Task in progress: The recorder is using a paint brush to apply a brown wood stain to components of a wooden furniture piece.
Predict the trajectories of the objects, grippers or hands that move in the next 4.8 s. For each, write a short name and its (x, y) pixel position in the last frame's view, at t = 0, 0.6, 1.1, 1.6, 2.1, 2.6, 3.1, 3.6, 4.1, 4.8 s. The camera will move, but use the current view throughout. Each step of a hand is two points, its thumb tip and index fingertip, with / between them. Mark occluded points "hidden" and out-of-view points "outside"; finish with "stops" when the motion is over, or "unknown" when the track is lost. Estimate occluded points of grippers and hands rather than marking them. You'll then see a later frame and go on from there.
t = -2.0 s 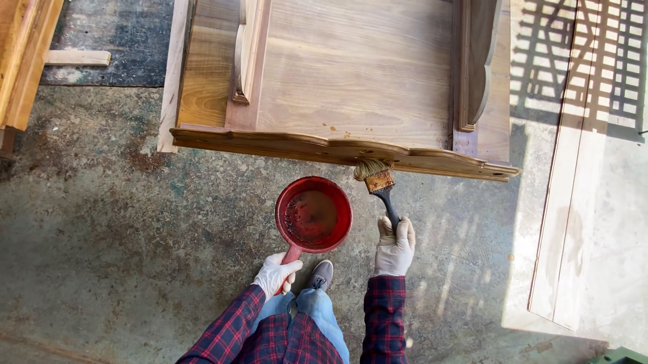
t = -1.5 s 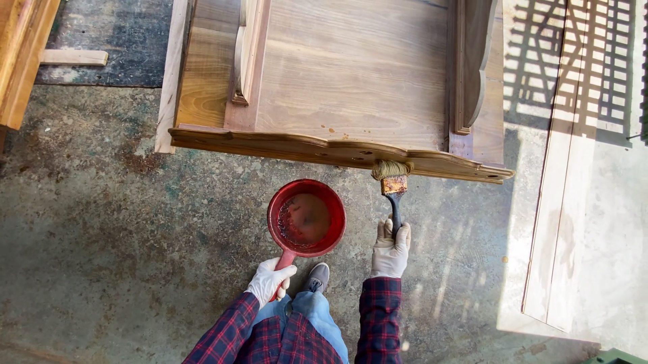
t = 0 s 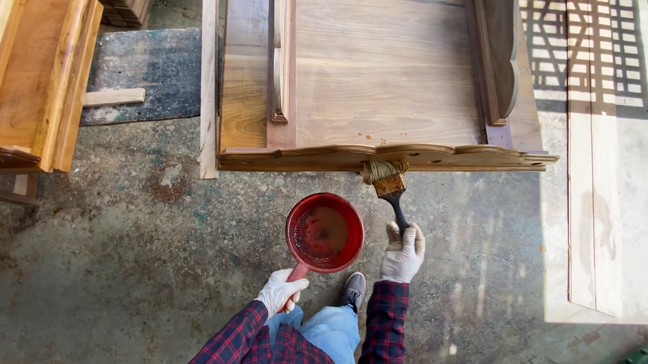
red plastic dipper with handle: (324, 235) (318, 241) (337, 243) (341, 228) (339, 224) (343, 225) (325, 229) (282, 228) (266, 214) (266, 215)
black-handled paint brush: (390, 190) (410, 197) (426, 199) (470, 191) (532, 182) (412, 189) (520, 182) (332, 177) (280, 177) (305, 185)
left hand: (307, 281)/(302, 287) (293, 286)/(289, 290) (311, 286)/(307, 289) (326, 276)/(323, 278) (331, 274)/(327, 277) (337, 275)/(334, 277) (319, 278)/(317, 282) (273, 272)/(271, 277) (251, 256)/(247, 261) (244, 255)/(242, 258)
right hand: (415, 231)/(413, 225) (426, 241)/(427, 236) (449, 245)/(449, 238) (484, 233)/(484, 228) (539, 220)/(537, 217) (455, 214)/(449, 208) (531, 213)/(529, 208) (336, 209)/(342, 201) (301, 202)/(304, 194) (317, 215)/(320, 207)

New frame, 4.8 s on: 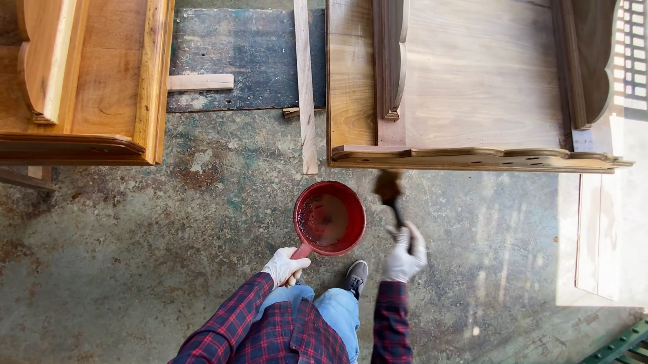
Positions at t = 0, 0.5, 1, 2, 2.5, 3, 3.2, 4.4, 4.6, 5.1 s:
red plastic dipper with handle: (329, 219) (326, 219) (322, 222) (326, 228) (285, 235) (265, 217) (264, 216) (261, 221) stops
black-handled paint brush: (391, 196) (334, 187) (426, 193) (370, 212) (322, 160) (293, 57) (300, 126) (331, 87) outside (352, 139)
left hand: (309, 261)/(304, 263) (311, 262)/(306, 265) (306, 267)/(302, 269) (319, 274)/(316, 278) (285, 281)/(283, 287) (250, 264)/(247, 270) (250, 262)/(247, 267) (260, 266)/(258, 270) (258, 270)/(256, 275) (261, 273)/(260, 276)
right hand: (405, 228)/(408, 221) (358, 221)/(359, 210) (432, 226)/(434, 217) (401, 233)/(401, 224) (336, 160)/(337, 156) (304, 71)/(308, 73) (307, 139)/(315, 144) (349, 65)/(341, 66) outside/(352, 0) (364, 125)/(360, 128)

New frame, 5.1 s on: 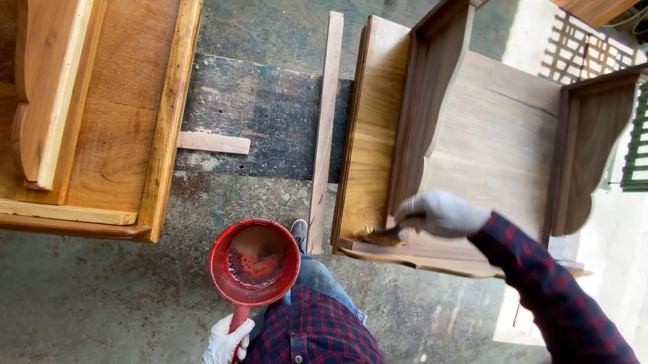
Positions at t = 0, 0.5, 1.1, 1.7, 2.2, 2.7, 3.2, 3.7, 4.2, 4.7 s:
red plastic dipper with handle: (254, 264) (256, 284) (306, 301) (507, 345) (573, 312) (534, 244) (405, 212) (291, 268) (316, 238) (311, 232)
black-handled paint brush: (388, 235) (400, 223) outside outside outside (552, 244) (476, 148) (483, 60) (429, 222) (449, 130)
left hand: (252, 322)/(250, 324) (243, 343)/(242, 344) outside/(282, 354) outside outside (507, 303)/(497, 307) (425, 285)/(420, 290) (344, 324)/(338, 319) (361, 312)/(358, 308) (361, 298)/(358, 293)
right hand: (405, 225)/(398, 224) (417, 238)/(411, 237) outside outside outside (620, 242)/(596, 246) (524, 145)/(509, 150) (511, 65)/(505, 70) (442, 203)/(435, 204) (480, 120)/(476, 125)

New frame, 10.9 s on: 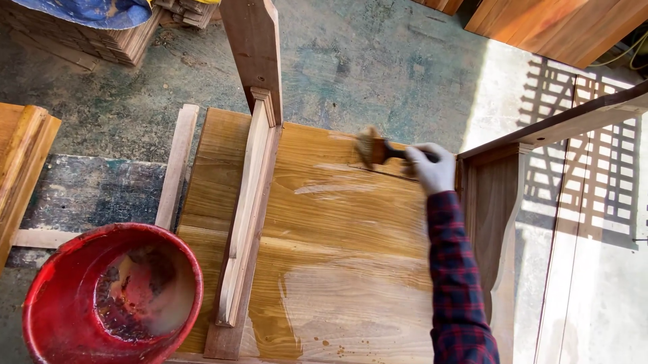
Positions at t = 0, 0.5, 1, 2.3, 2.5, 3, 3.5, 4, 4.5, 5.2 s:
red plastic dipper with handle: hidden hidden hidden (150, 318) (151, 316) (142, 316) (146, 315) (137, 310) (139, 316) (133, 307)
black-handled paint brush: (383, 151) (363, 142) (297, 252) (265, 306) (287, 315) (292, 291) (293, 273) (333, 157) (277, 266) (289, 314)
right hand: (410, 149)/(408, 149) (349, 147)/(354, 152) (329, 225)/(326, 229) (267, 290)/(270, 289) (289, 300)/(290, 300) (320, 264)/(320, 269) (323, 254)/(323, 259) (342, 163)/(342, 165) (288, 244)/(285, 245) (307, 305)/(305, 305)

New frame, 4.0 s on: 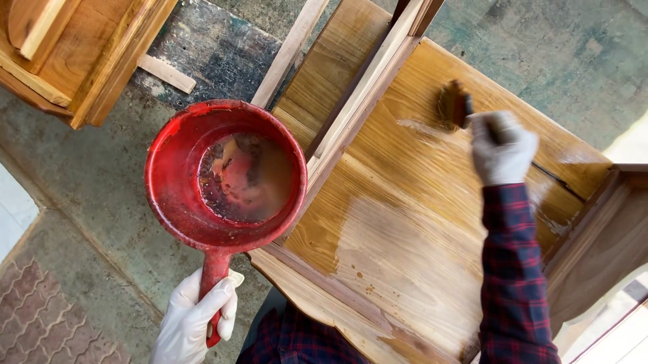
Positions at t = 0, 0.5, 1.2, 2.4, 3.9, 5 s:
red plastic dipper with handle: (226, 179) (221, 186) (223, 175) (241, 165) (381, 218) (423, 206)
black-handled paint brush: (465, 110) (350, 199) (344, 247) (415, 235) (408, 268) (440, 246)
left hand: (230, 284)/(239, 280) (226, 282)/(232, 279) (224, 276)/(233, 278) (206, 248)/(214, 252) (334, 286)/(331, 282) (390, 264)/(385, 266)
right hand: (472, 121)/(471, 124) (369, 183)/(366, 183) (364, 247)/(362, 246) (387, 232)/(387, 235) (436, 281)/(434, 285) (467, 290)/(469, 286)

